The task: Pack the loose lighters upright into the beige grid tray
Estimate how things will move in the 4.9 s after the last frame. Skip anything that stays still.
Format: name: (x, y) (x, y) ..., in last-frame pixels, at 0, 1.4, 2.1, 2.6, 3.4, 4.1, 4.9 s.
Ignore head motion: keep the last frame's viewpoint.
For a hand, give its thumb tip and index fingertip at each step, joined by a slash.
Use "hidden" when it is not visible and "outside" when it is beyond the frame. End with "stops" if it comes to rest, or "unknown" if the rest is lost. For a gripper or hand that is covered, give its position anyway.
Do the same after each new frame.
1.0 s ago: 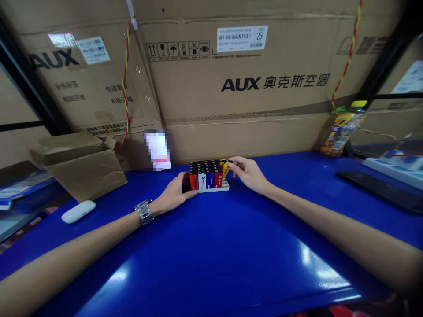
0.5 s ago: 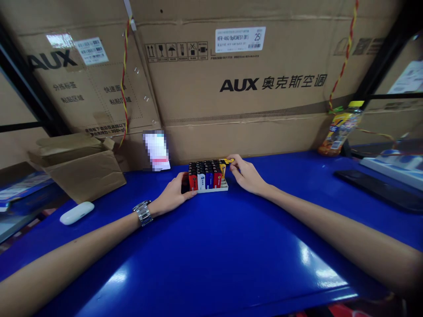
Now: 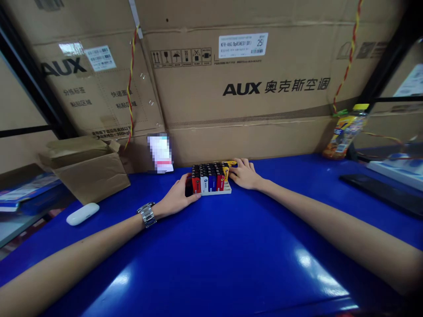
right hand: (229, 172)/(225, 169) (233, 170)/(233, 173) (233, 170)/(237, 185) (232, 171)/(236, 186) (236, 159)/(234, 171) (229, 171)/(225, 170) (223, 169)/(220, 164)

